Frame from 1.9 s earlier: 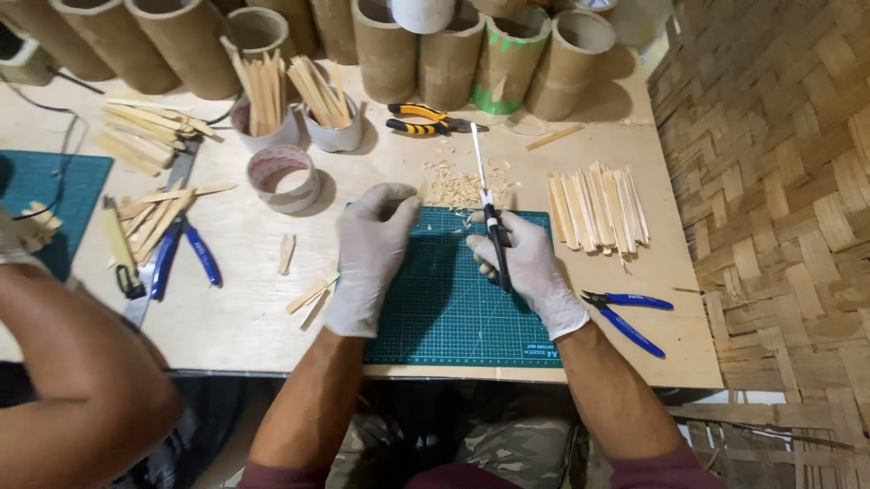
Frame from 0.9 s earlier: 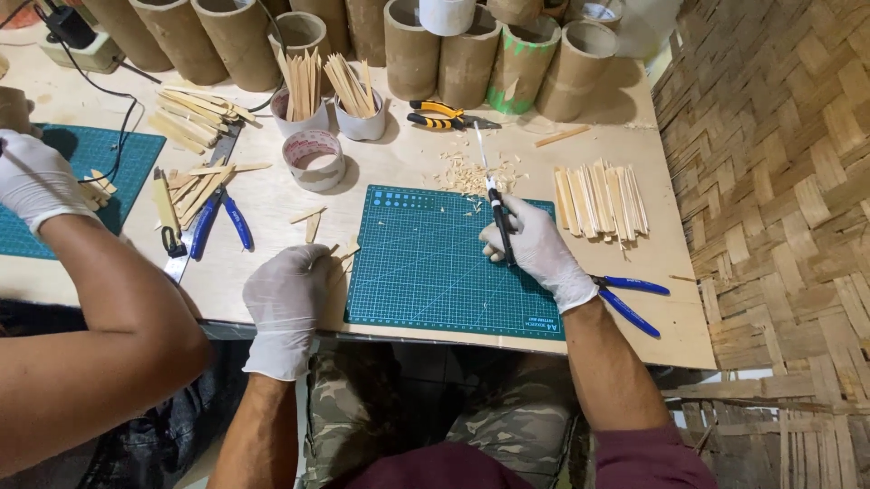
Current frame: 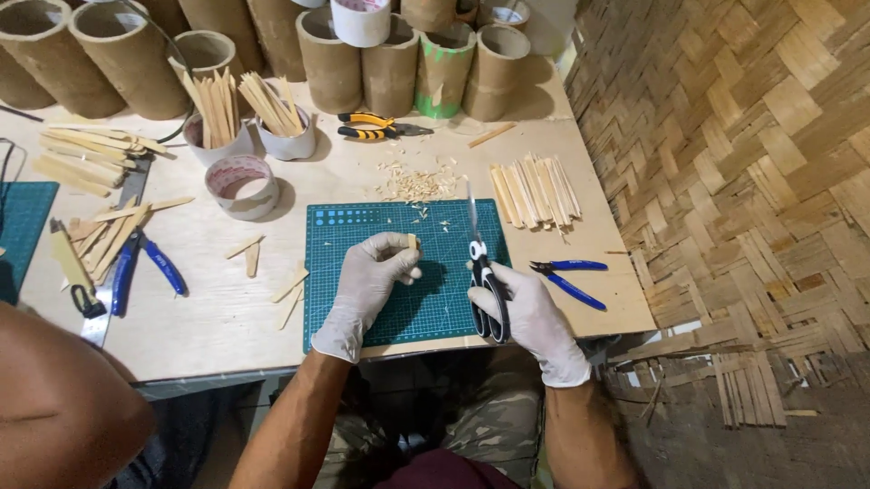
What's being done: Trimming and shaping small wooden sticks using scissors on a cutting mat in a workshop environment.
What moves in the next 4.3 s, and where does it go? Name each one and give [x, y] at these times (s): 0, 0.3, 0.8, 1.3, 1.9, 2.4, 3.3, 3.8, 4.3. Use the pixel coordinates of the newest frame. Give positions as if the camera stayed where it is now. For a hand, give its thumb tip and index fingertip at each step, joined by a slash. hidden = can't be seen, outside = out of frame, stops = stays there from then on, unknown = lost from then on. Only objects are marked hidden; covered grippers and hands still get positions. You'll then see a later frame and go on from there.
black and white scissors: [478, 258] [462, 265] [446, 263] [435, 266] stops
left hand: [422, 253]/[418, 245] [420, 251]/[417, 245] [412, 246]/[412, 239] [411, 246]/[411, 245] [409, 245]/[409, 246] [404, 239]/[408, 248] [414, 245]/[417, 255] stops
right hand: [470, 291]/[469, 273] [454, 303]/[450, 273] [434, 299]/[439, 271] [424, 307]/[425, 280] [425, 309]/[429, 276] [425, 311]/[425, 282] [421, 304]/[423, 294] stops

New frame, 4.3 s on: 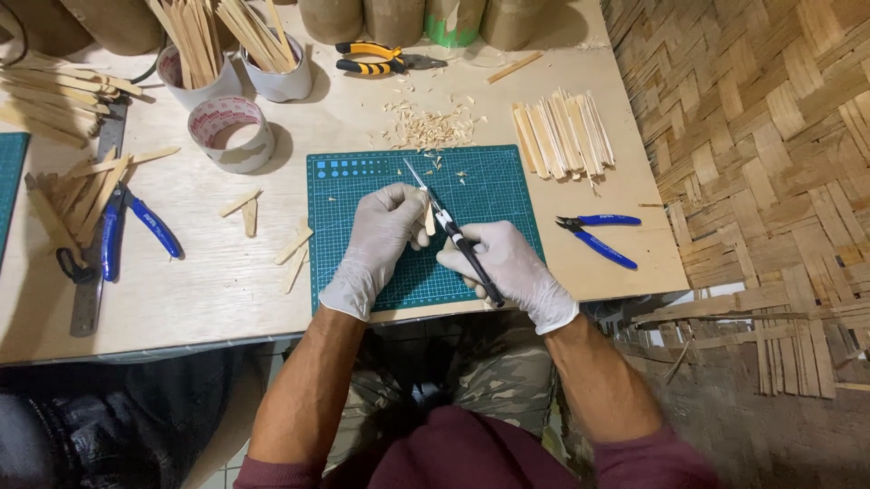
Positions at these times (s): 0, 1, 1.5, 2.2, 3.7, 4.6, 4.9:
left hand: [427, 199]/[431, 207] [427, 190]/[434, 201] [421, 192]/[427, 200] [423, 195]/[427, 202] [420, 195]/[414, 198] [421, 196]/[421, 197] [430, 201]/[426, 205]
right hand: [435, 264]/[442, 262] [451, 254]/[444, 251] [434, 257]/[434, 246] [434, 252]/[431, 232] [443, 267]/[441, 239] stops

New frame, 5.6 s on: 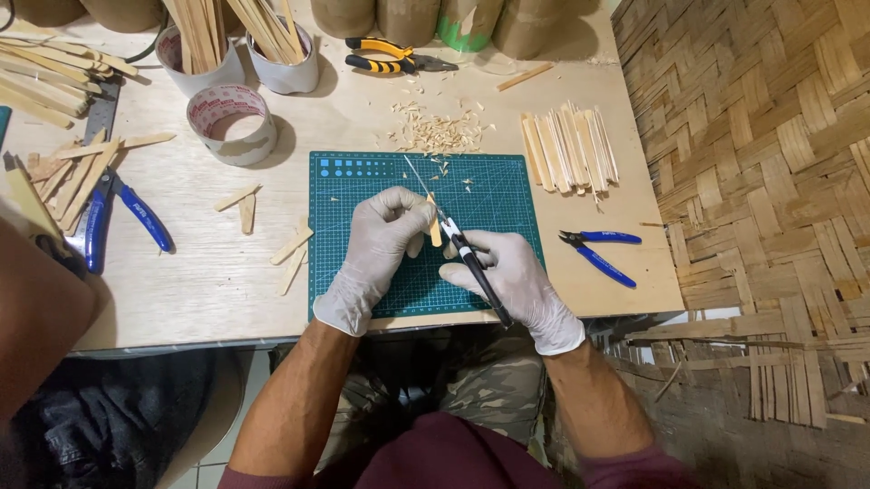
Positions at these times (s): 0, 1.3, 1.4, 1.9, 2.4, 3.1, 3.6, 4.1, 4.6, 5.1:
black and white scissors: [455, 236] [463, 236] [462, 232] [522, 194] [514, 193] [509, 192] [501, 195] [497, 202] [497, 225] [490, 239]
short wooden stick: [434, 221] [440, 225] [442, 227] [440, 218] hidden hidden hidden [252, 218] stops
short wooden stick: [292, 246] [292, 246] [292, 246] [292, 246] hidden hidden [359, 201] [448, 185] [451, 196] [461, 208]
left hand: [436, 212]/[433, 215] [443, 215]/[443, 217] [444, 218]/[445, 219] [445, 212]/[440, 194] [319, 197]/[323, 179] [292, 245]/[294, 237] [362, 211]/[349, 182] [451, 189]/[452, 176] [454, 188]/[452, 181] [470, 206]/[463, 200]
right hand: [442, 274]/[441, 256] [443, 266]/[459, 272] [441, 264]/[459, 269] [490, 212]/[498, 190] [485, 219]/[500, 195] [482, 216]/[498, 191] [476, 219]/[494, 195] [470, 226]/[489, 200] [470, 251]/[473, 219] [472, 274]/[470, 241]

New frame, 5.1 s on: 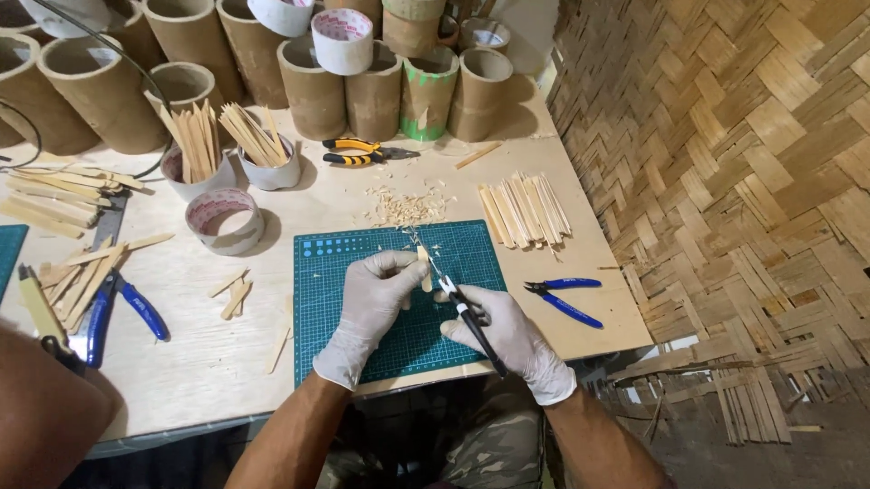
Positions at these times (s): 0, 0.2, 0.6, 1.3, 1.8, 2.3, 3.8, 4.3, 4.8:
black and white scissors: [453, 293] [454, 295] [451, 299] [445, 292] [449, 272] [455, 273] [447, 287] stops
left hand: [432, 267]/[426, 262] [434, 266]/[426, 263] [422, 264]/[426, 268] [425, 266]/[427, 273] [409, 247]/[417, 253] [413, 248]/[417, 248] [431, 255]/[421, 255] [429, 256]/[417, 257] [432, 263]/[422, 265]
right hand: [440, 327]/[436, 297] [439, 327]/[437, 300] [438, 332]/[441, 303] [429, 323]/[433, 310] [432, 297]/[438, 293] [443, 297]/[441, 283] [436, 319]/[436, 297] stops

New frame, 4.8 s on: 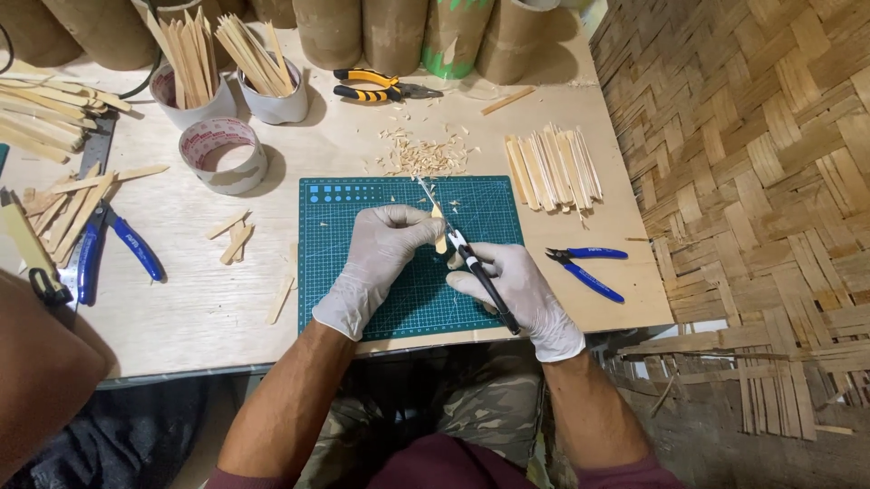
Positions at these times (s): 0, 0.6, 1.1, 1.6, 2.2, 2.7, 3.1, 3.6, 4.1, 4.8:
black and white scissors: [462, 247] [457, 244] [493, 230] [496, 228] [500, 229] [505, 224] [495, 224] [466, 233] [460, 236] [458, 239]
short wooden stick: [439, 230] [438, 230] [430, 212] [265, 233] [247, 248] stops
short wooden stick: [280, 300] [280, 300] [280, 300] [281, 294] [283, 285] [441, 195] [427, 198] [431, 204] stops
left hand: [451, 223]/[439, 224] [451, 223]/[440, 222] [434, 211]/[433, 201] [266, 231]/[256, 223] [282, 292]/[278, 289] [452, 209]/[442, 196] [433, 200]/[423, 178] [434, 207]/[430, 190] [434, 207]/[430, 192] [429, 198]/[430, 195]
right hand: [448, 283]/[447, 272] [444, 276]/[450, 276] [473, 254]/[467, 235] [472, 252]/[470, 234] [474, 256]/[471, 235] [478, 251]/[481, 224] [470, 249]/[473, 223] [453, 265]/[452, 239] [446, 267]/[446, 239] [442, 275]/[445, 244]

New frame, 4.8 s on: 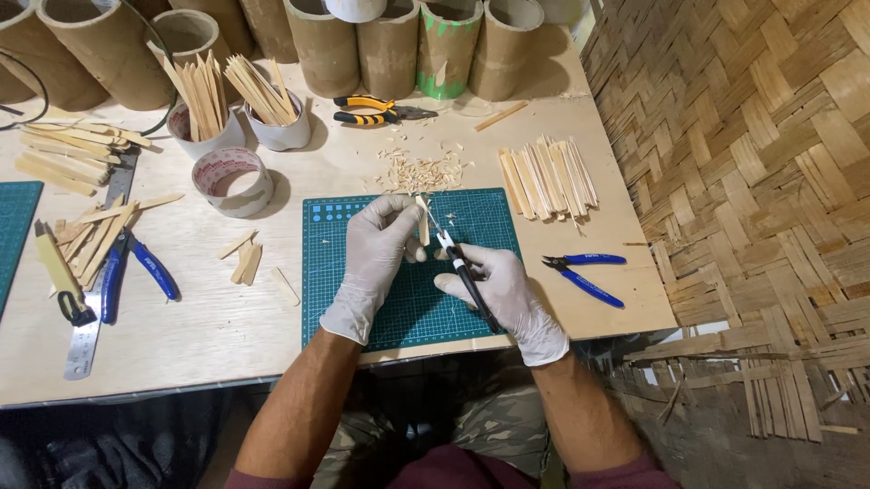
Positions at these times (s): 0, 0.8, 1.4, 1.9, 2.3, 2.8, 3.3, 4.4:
left hand: [420, 211]/[422, 208] [430, 222]/[431, 225] [427, 222]/[427, 223] [430, 221]/[432, 221] [428, 205]/[424, 212] [426, 210]/[420, 204] [425, 210]/[420, 206] [428, 214]/[430, 218]
right hand: [435, 284]/[439, 254] [428, 280]/[436, 275] [431, 277]/[441, 278] [427, 269]/[435, 269] [442, 267]/[444, 256] [434, 278]/[438, 257] [431, 278]/[434, 257] [430, 276]/[435, 263]

